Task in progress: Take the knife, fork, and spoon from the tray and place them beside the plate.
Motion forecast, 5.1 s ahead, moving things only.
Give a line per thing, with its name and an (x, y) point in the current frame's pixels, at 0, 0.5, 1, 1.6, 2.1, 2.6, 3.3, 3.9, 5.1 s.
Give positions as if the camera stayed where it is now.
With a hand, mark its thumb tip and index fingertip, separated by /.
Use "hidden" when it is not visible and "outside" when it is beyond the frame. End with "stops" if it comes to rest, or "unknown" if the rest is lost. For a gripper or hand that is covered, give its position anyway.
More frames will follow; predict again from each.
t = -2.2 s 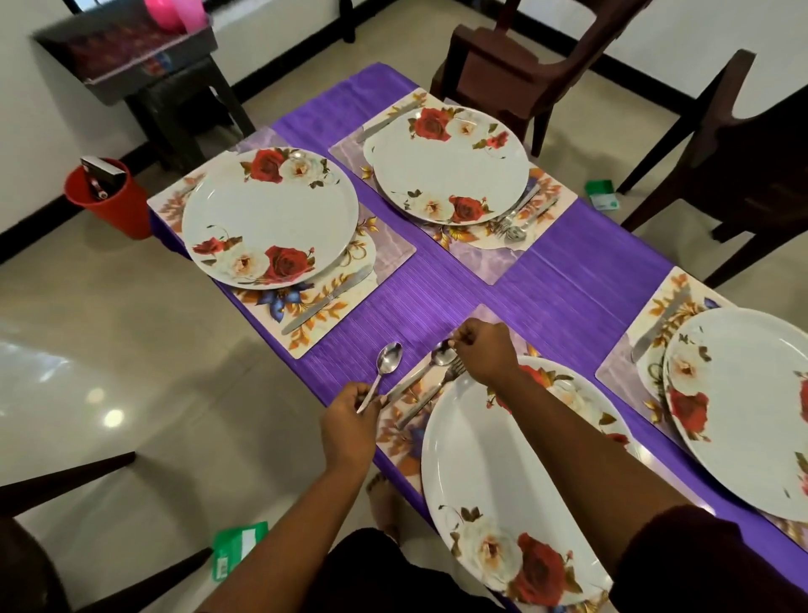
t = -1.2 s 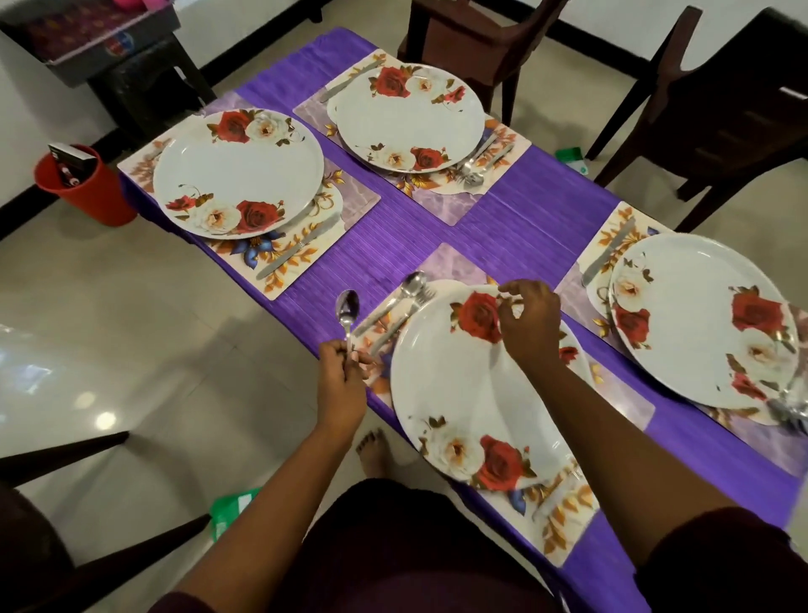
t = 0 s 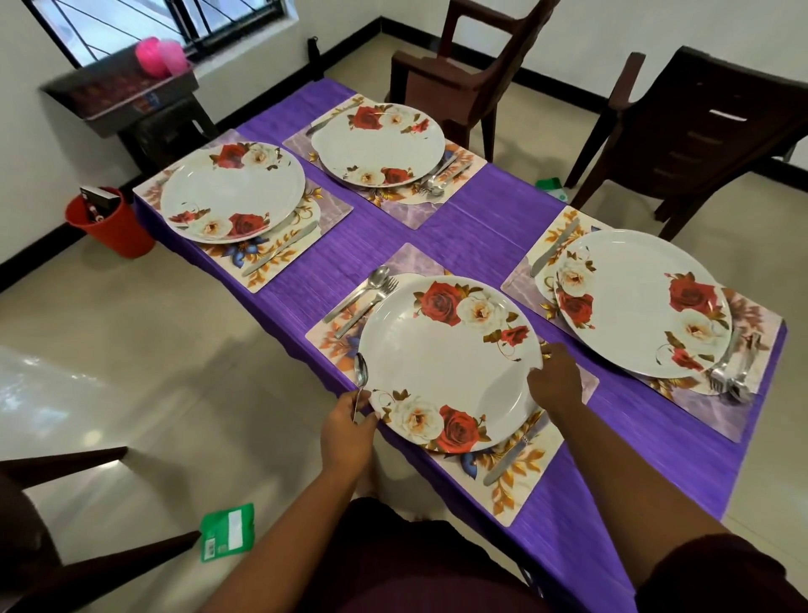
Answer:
steel spoon: (360, 384) (316, 369) (200, 302) (156, 180) (180, 156) (184, 160) (181, 155) (177, 144) (177, 144)
left hand: (376, 408)/(369, 392) (305, 385)/(323, 382) (186, 321)/(198, 313) (111, 203)/(111, 198) (140, 170)/(144, 162) (154, 162)/(156, 166) (156, 167)/(157, 166) (169, 175)/(167, 163) (181, 194)/(189, 178)
right hand: (533, 371)/(544, 354) (381, 304)/(381, 291) (213, 273)/(215, 278) (180, 155)/(183, 160) (206, 132)/(205, 138) (212, 134)/(217, 141) (242, 131)/(243, 131) (298, 223)/(306, 216) (283, 230)/(294, 235)

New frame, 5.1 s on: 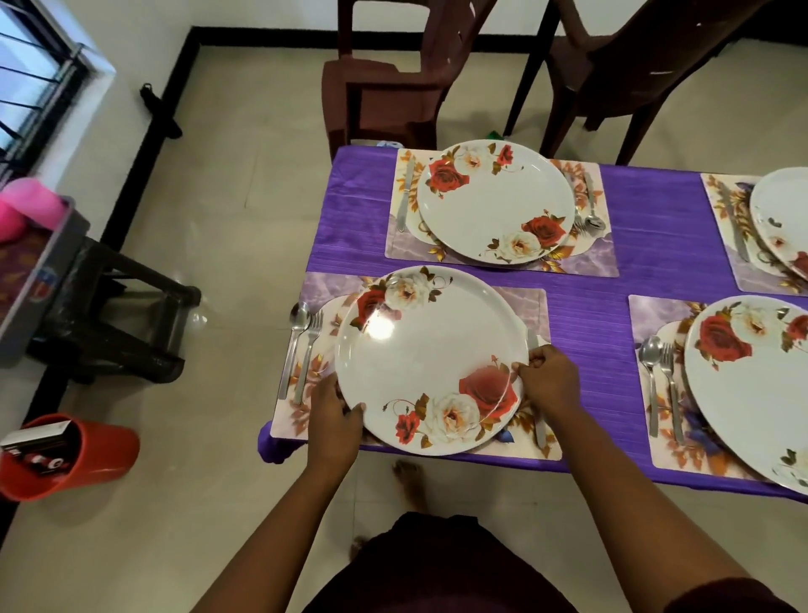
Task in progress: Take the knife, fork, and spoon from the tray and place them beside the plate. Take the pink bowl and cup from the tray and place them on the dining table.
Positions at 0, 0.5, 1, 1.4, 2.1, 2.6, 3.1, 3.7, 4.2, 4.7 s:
pink plastic bowl: (6, 220) (6, 220) (6, 220) (6, 220) (6, 220) (6, 220) (6, 220) (6, 220) outside (7, 238)
left hand: (362, 401)/(347, 374) (318, 402)/(295, 374) (335, 413)/(315, 370) (327, 399)/(284, 370) (304, 408)/(273, 374) (193, 439)/(176, 420) outside outside outside outside
right hand: (515, 364)/(527, 360) (366, 341)/(369, 308) (317, 364)/(308, 337) (300, 375)/(288, 335) (296, 355)/(289, 318) (228, 354)/(219, 333) (10, 367)/outside outside outside/(6, 219) outside/(8, 221)

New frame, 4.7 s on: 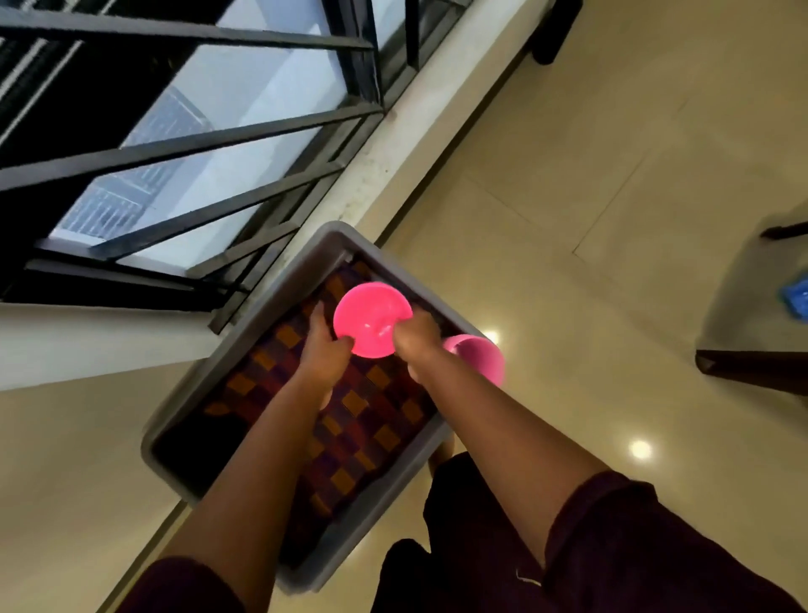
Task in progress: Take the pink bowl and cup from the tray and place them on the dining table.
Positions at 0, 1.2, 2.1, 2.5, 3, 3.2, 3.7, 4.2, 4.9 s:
pink plastic bowl: (372, 319) outside outside outside outside outside outside outside outside
left hand: (353, 340)/(323, 301) outside unknown
right hand: (392, 331)/(396, 316) outside outside outside outside outside outside outside outside

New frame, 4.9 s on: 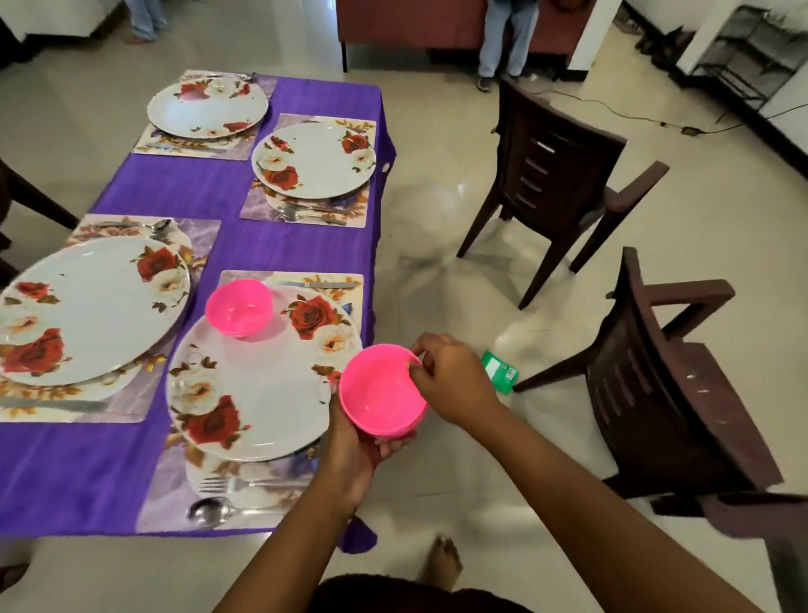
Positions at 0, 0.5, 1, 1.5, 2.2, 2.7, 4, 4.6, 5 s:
pink plastic bowl: (383, 389) (452, 323) (380, 159) (315, 124) (297, 130) stops
pink plastic bowl: hidden hidden (382, 205) (326, 165) (346, 133) (340, 87) (327, 23) outside outside
left hand: (353, 379)/(386, 381) (418, 319)/(440, 325) (350, 192)/(366, 199) (304, 165)/(311, 173) (335, 136)/(334, 139) (325, 78)/(337, 89) (313, 13)/(315, 24) (289, 3)/outside outside
right hand: (419, 360)/(423, 356) (470, 296)/(474, 299) (395, 149)/(396, 153) (332, 127)/(334, 131) (310, 122)/(312, 128) (331, 75)/(330, 80) (320, 11)/(312, 14) outside outside

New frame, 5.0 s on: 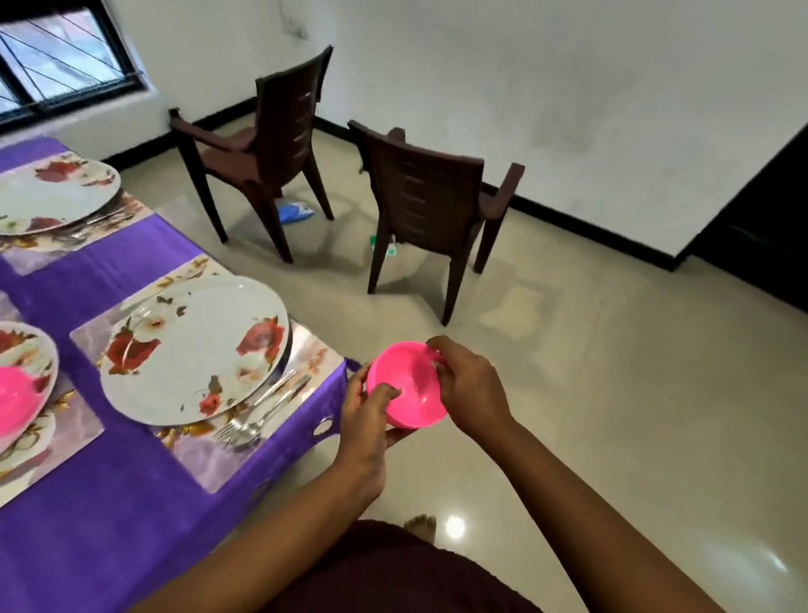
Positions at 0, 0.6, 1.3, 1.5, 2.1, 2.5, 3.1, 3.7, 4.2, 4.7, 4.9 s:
pink plastic bowl: (409, 384) (423, 223) (276, 233) (214, 252) (149, 320) (146, 329) stops
pink plastic bowl: hidden hidden (301, 252) (235, 289) (184, 342) (203, 314) (135, 204) (89, 143) (16, 169) (3, 181) outside
left hand: (398, 384)/(384, 355) (419, 217)/(388, 213) (291, 242)/(267, 250) (237, 282)/(206, 294) (187, 332)/(158, 360) (206, 306)/(179, 330) (133, 191)/(99, 194) (89, 138)/(79, 142) (16, 167)/(7, 180) (4, 175)/outside (4, 176)/outside
right hand: (442, 351)/(430, 337) (427, 210)/(422, 207) (274, 215)/(270, 218) (225, 231)/(216, 233) (161, 302)/(155, 300) (146, 290)/(156, 286) (118, 185)/(141, 193) (97, 129)/(98, 137) (32, 150)/(16, 157) (13, 162)/outside (5, 159)/outside

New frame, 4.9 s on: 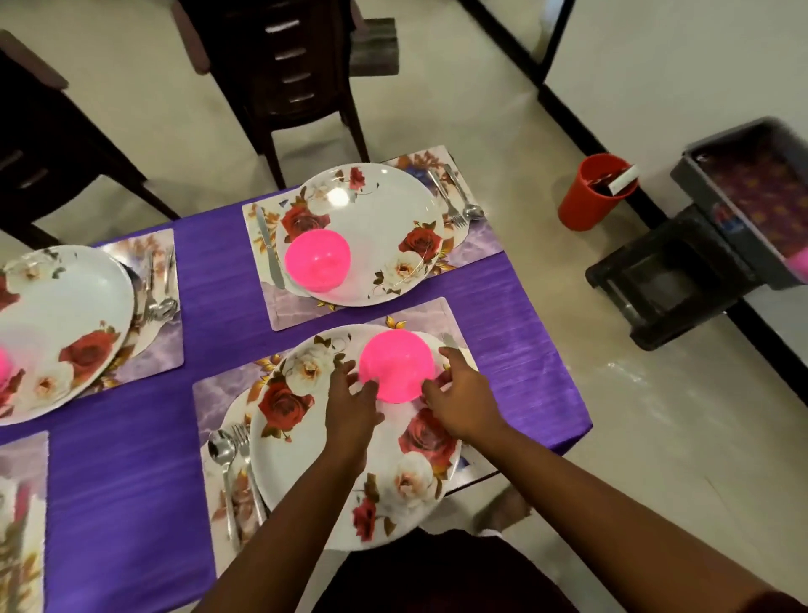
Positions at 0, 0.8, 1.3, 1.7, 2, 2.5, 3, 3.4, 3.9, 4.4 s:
stack of light pink cups: (800, 263) (800, 263) (800, 263) (800, 263) outside outside outside outside outside (686, 364)
left hand: (373, 378)/(356, 358) (729, 331)/(719, 299) outside outside outside outside outside outside outside (794, 337)/(711, 333)
right hand: (425, 380)/(438, 349) (774, 343)/(761, 331) outside outside outside outside outside outside outside (723, 289)/(667, 297)

